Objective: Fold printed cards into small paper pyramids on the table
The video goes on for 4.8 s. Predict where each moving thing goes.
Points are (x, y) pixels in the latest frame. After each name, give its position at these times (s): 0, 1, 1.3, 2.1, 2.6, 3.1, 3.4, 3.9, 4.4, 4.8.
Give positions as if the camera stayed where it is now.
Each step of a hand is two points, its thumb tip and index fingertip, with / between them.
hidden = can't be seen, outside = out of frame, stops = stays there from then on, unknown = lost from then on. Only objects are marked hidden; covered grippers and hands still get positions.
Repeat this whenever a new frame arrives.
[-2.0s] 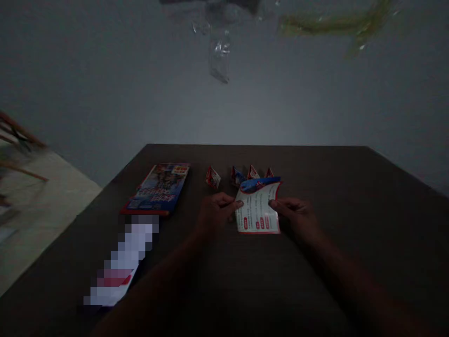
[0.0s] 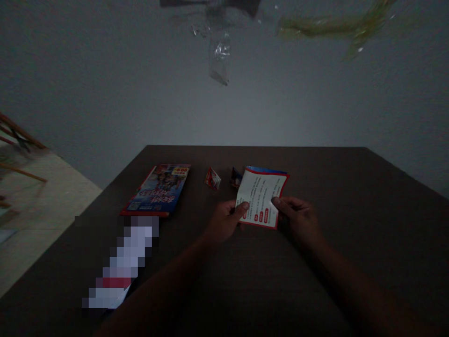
red and white printed card: (261, 198) (254, 209) (252, 213) (254, 211) (252, 213) (252, 214) (253, 213) stops
left hand: (249, 205)/(251, 213) (248, 203)/(249, 199) (253, 208)/(251, 205) (238, 196)/(239, 199) (231, 190)/(233, 198) (234, 191)/(240, 191) (221, 184)/(229, 181) (244, 197)/(247, 203) stops
right hand: (275, 201)/(272, 203) (268, 208)/(266, 210) (267, 210)/(265, 212) (268, 209)/(267, 212) (267, 210)/(266, 212) (266, 211)/(265, 214) (268, 209)/(267, 212) (267, 209)/(266, 212) (268, 204)/(263, 208) (269, 201)/(264, 206)

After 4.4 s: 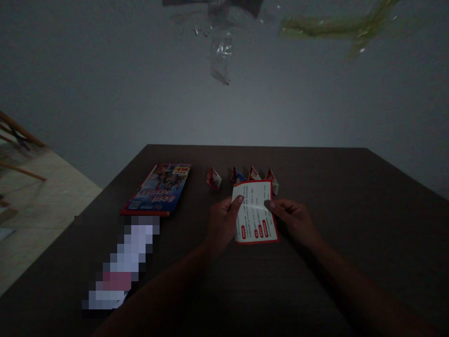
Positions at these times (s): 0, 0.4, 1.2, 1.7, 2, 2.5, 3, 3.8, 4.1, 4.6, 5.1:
red and white printed card: (254, 212) (257, 213) (249, 203) (254, 204) (261, 209) (263, 210) (259, 210) (263, 204) (260, 193) (261, 206) (262, 213)
left hand: (244, 198)/(248, 203) (245, 199)/(250, 206) (239, 199)/(240, 201) (248, 210)/(251, 207) (255, 217)/(256, 214) (257, 221)/(259, 220) (254, 220)/(257, 222) (260, 224)/(268, 219) (271, 239)/(272, 216) (260, 222)/(264, 219) (260, 222)/(265, 220)
right hand: (268, 206)/(264, 209) (269, 202)/(265, 207) (270, 205)/(269, 213) (264, 225)/(257, 218) (268, 219)/(261, 209) (268, 226)/(259, 216) (281, 214)/(274, 206) (269, 211)/(269, 224) (278, 210)/(274, 210) (271, 220)/(264, 213) (271, 220)/(265, 217)

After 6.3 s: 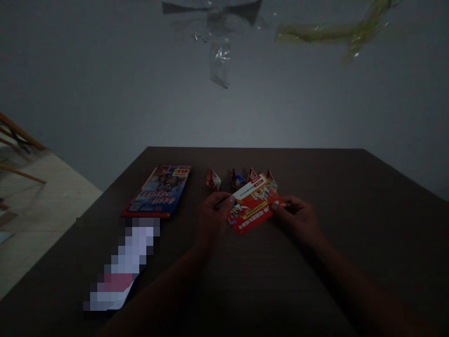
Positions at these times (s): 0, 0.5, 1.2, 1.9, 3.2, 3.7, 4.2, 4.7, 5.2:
red and white printed card: (253, 203) (259, 210) (263, 221) (266, 219) (273, 198) (264, 223) (258, 217) (261, 221) (259, 223)
left hand: (234, 198)/(233, 198) (246, 205)/(244, 207) (255, 234)/(263, 214) (259, 235)/(264, 213) (246, 210)/(249, 212) (257, 229)/(259, 207) (251, 214)/(252, 216) (256, 215)/(259, 216) (255, 214)/(257, 214)
right hand: (272, 207)/(272, 205) (276, 202)/(274, 200) (272, 212)/(268, 209) (272, 231)/(266, 213) (287, 204)/(277, 213) (274, 212)/(271, 226) (272, 207)/(266, 201) (273, 218)/(271, 209) (272, 217)/(270, 211)

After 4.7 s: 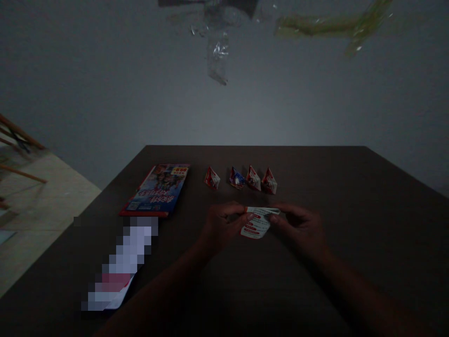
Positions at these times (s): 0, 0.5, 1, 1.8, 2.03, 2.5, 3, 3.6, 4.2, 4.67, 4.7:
left hand: (252, 215)/(256, 216) (251, 214)/(254, 214) (250, 212)/(253, 212) (250, 212)/(253, 212) (249, 212)/(252, 212) (249, 211)/(252, 215) (249, 212)/(251, 215) (252, 218)/(254, 217) (261, 228)/(260, 226) (244, 215)/(244, 216) (242, 214)/(242, 215)
right hand: (270, 218)/(268, 209) (269, 217)/(267, 211) (268, 217)/(266, 212) (268, 216)/(266, 213) (268, 217)/(266, 213) (268, 218)/(266, 216) (269, 219)/(266, 219) (269, 220)/(267, 217) (268, 229)/(260, 226) (275, 221)/(269, 219) (275, 220)/(270, 218)

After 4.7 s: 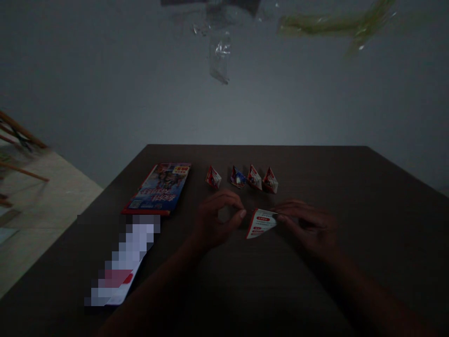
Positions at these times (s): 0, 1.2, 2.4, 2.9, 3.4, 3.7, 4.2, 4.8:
red and white printed card: (261, 222) (259, 226) (259, 224) (258, 218) (260, 214) (261, 214) (259, 216) (250, 212)
left hand: (245, 213)/(245, 214) (253, 220)/(256, 220) (249, 213)/(250, 213) (260, 227)/(263, 213) (262, 228)/(266, 224) (262, 228)/(266, 226) (252, 219)/(256, 219) (235, 205)/(236, 205)
right hand: (278, 219)/(273, 218) (276, 223)/(270, 221) (280, 221)/(276, 218) (275, 227)/(267, 225) (271, 229)/(264, 225) (271, 229)/(262, 226) (272, 225)/(265, 222) (280, 218)/(273, 215)

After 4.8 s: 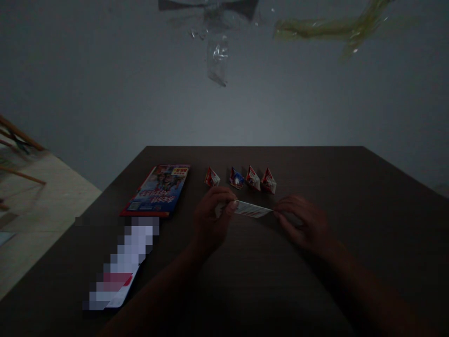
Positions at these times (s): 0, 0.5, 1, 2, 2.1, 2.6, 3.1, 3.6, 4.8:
red and white printed card: (249, 210) (256, 219) (256, 222) (251, 223) (251, 223) (249, 224) (249, 224) (253, 225) (255, 222)
left hand: (235, 203)/(236, 203) (241, 205)/(238, 201) (242, 212)/(243, 212) (242, 235)/(242, 215) (243, 234)/(241, 216) (242, 232)/(241, 215) (240, 238)/(239, 216) (240, 238)/(240, 217) (251, 236)/(246, 217)
right hand: (278, 216)/(272, 213) (273, 205)/(271, 209) (270, 211)/(265, 210) (254, 230)/(247, 223) (253, 230)/(245, 223) (251, 231)/(237, 221) (253, 232)/(242, 222) (275, 231)/(267, 221) (272, 220)/(265, 215)

